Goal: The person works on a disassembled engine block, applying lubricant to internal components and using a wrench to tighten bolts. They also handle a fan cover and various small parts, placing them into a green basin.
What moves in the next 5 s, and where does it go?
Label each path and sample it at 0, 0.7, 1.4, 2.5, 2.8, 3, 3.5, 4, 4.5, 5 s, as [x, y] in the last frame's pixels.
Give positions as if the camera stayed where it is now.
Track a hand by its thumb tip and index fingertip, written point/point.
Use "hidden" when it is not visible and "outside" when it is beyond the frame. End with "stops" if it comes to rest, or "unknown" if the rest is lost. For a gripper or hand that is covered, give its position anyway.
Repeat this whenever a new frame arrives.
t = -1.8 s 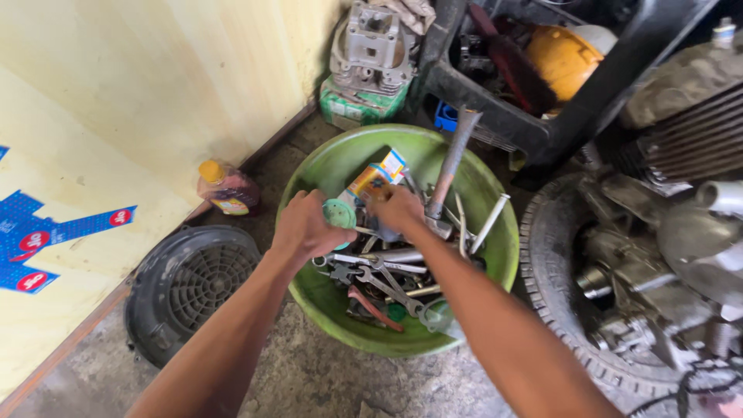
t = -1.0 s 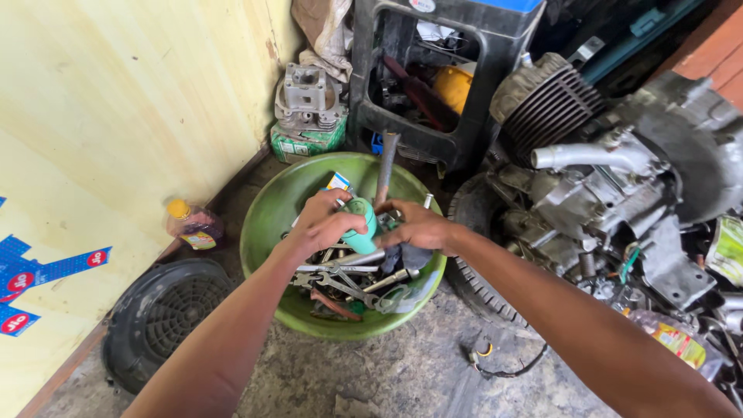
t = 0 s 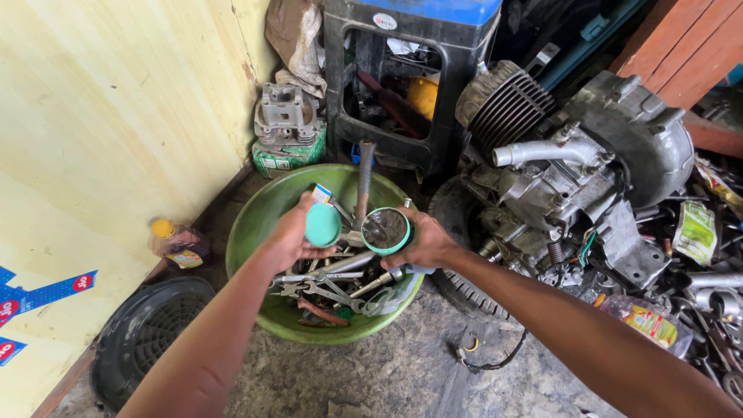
green grease tub: [385, 231] [418, 224] [378, 238] [403, 241] [404, 243] [405, 238] [415, 229] [418, 230] [423, 234] [475, 306]
round green lid: [323, 225] [468, 404] stops
blue-grey rag: [418, 268] [444, 274] [454, 323] [425, 350] stops
small green bottle cap: hidden hidden hidden [411, 228] [406, 237] [409, 236] [417, 232] [420, 242] [445, 222] [546, 234]
left hand: [308, 195]/[327, 218] [421, 256]/[401, 223] [393, 249]/[383, 232] [415, 275]/[397, 230] [416, 275]/[396, 226] [417, 269]/[400, 223] [423, 252]/[419, 209] [399, 247]/[421, 203] [422, 265]/[416, 232] [459, 330]/[470, 292]
right hand: [388, 268]/[386, 221] [412, 262]/[412, 227] [426, 311]/[431, 306] [419, 236]/[414, 222] [413, 248]/[410, 233] [418, 246]/[413, 232] [425, 245]/[423, 231] [426, 242]/[424, 237] [456, 222]/[448, 222] [557, 244]/[542, 245]

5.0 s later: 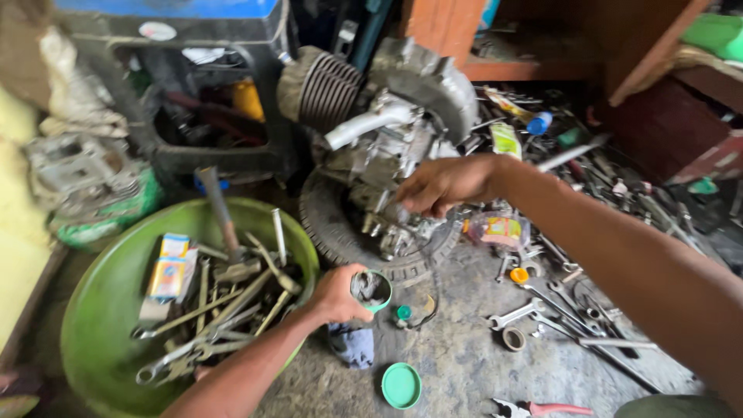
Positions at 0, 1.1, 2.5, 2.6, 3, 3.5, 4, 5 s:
green grease tub: [370, 290] outside outside outside outside outside outside hidden
small green bottle cap: [395, 202] [469, 98] [403, 138] [402, 148] hidden hidden hidden hidden
metal engine with finned cylinder: [389, 142] [421, 108] [441, 76] [428, 100] [434, 98] stops
left hand: [368, 317]/[366, 277] [438, 23]/[421, 27] [437, 60]/[432, 58] [425, 88]/[417, 82] [418, 86]/[431, 75] [424, 77]/[436, 72] [425, 73]/[436, 70] [423, 78]/[431, 75]
right hand: [404, 209]/[397, 212] [481, 95]/[476, 103] [407, 131]/[407, 141] [407, 144]/[404, 153] [408, 160]/[405, 168] [396, 173]/[395, 188] [395, 170]/[394, 180] [402, 165]/[403, 169]

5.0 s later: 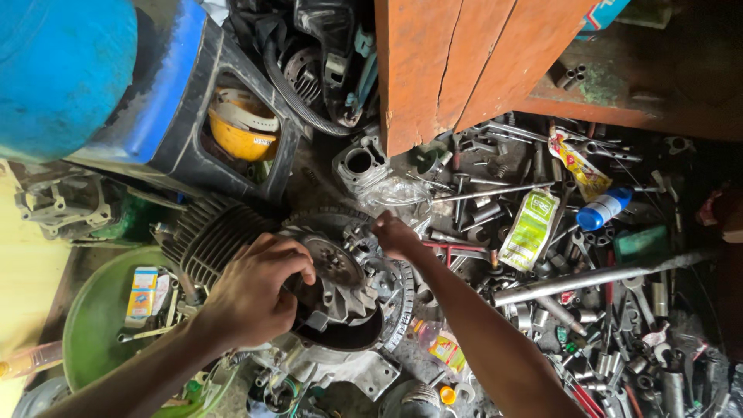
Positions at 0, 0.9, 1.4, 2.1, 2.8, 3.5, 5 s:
blue-grey rag: hidden [268, 403] [268, 403] [268, 403] [268, 403] [268, 403] outside
metal engine with finned cylinder: [302, 308] [306, 313] [299, 314] [291, 314] [293, 315] [272, 375] outside
left hand: [278, 297]/[302, 283] [286, 294]/[308, 281] [284, 295]/[302, 283] [281, 291]/[299, 285] [287, 283]/[304, 277] [305, 267]/[303, 264] outside/[217, 414]
right hand: [372, 226]/[380, 221] [369, 247]/[361, 217] [371, 253]/[363, 235] [375, 258]/[370, 255] [379, 249]/[366, 246] [400, 247]/[413, 233] outside

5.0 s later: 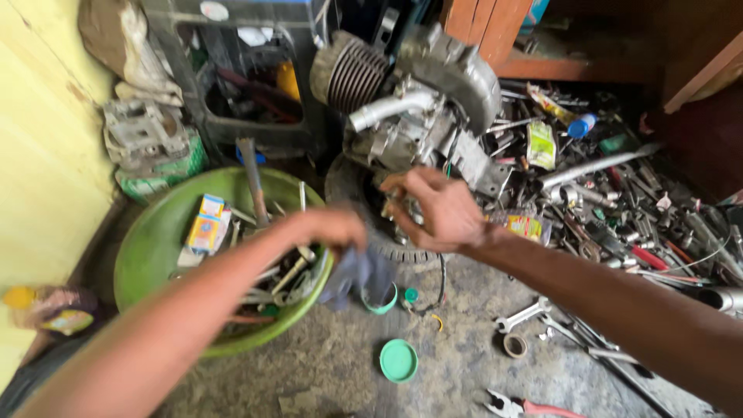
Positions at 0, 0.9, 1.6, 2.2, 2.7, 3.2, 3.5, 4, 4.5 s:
blue-grey rag: [355, 275] [349, 188] hidden hidden hidden hidden hidden hidden [343, 341]
metal engine with finned cylinder: [418, 125] [418, 125] [422, 135] [436, 127] [421, 113] [468, 119] [476, 111] [467, 106] [462, 119]
left hand: [362, 247]/[356, 249] [338, 170]/[345, 175] [387, 103]/[371, 120] [445, 113]/[410, 132] [418, 59]/[392, 99] [505, 42]/[486, 54] [509, 47]/[505, 54] [460, 85]/[438, 77] [365, 257]/[367, 224]
right hand: [392, 208]/[388, 183] [349, 205]/[350, 189] [439, 78]/[462, 65] [513, 49]/[509, 61] [466, 14]/[468, 23] [519, 21]/[527, 35] [532, 31]/[521, 48] [512, 60]/[510, 61] [514, 76]/[514, 82]

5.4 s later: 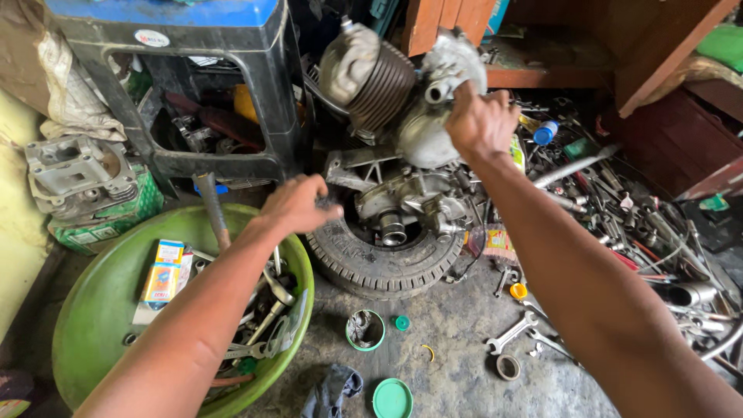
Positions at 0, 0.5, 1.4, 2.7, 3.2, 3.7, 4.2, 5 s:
small green bottle cap: [402, 323] [402, 323] [402, 323] [402, 323] [402, 323] [402, 323] [402, 317] [390, 241]
metal engine with finned cylinder: [424, 139] [435, 132] [440, 130] [448, 122] [449, 132] [449, 137] [444, 137] [439, 133]
left hand: [341, 213]/[321, 194] [353, 365]/[352, 293] [370, 270]/[367, 234] [407, 103]/[368, 39] [400, 100]/[368, 45] [402, 104]/[381, 86] [401, 105]/[378, 81] [400, 106]/[360, 48]
right hand: [460, 97]/[461, 96] [482, 85]/[484, 91] [484, 84]/[488, 88] [490, 81]/[495, 86] [442, 194]/[446, 191] [425, 321]/[414, 295] [415, 339]/[401, 318] [396, 249]/[379, 237]

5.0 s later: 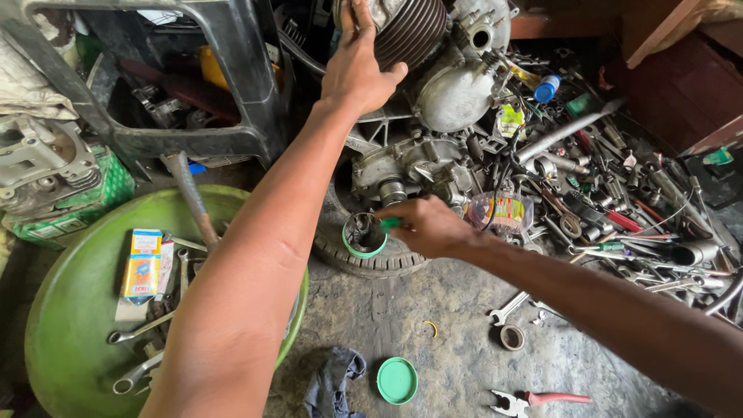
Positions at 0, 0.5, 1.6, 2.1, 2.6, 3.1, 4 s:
small green bottle cap: [390, 223] [366, 241] [366, 241] [363, 237] [366, 228] [370, 229] hidden
right hand: [397, 231]/[377, 218] [377, 243]/[370, 234] [373, 264]/[369, 235] [370, 252]/[370, 240] [372, 226]/[371, 229] [374, 218]/[376, 226] [418, 213]/[425, 226]

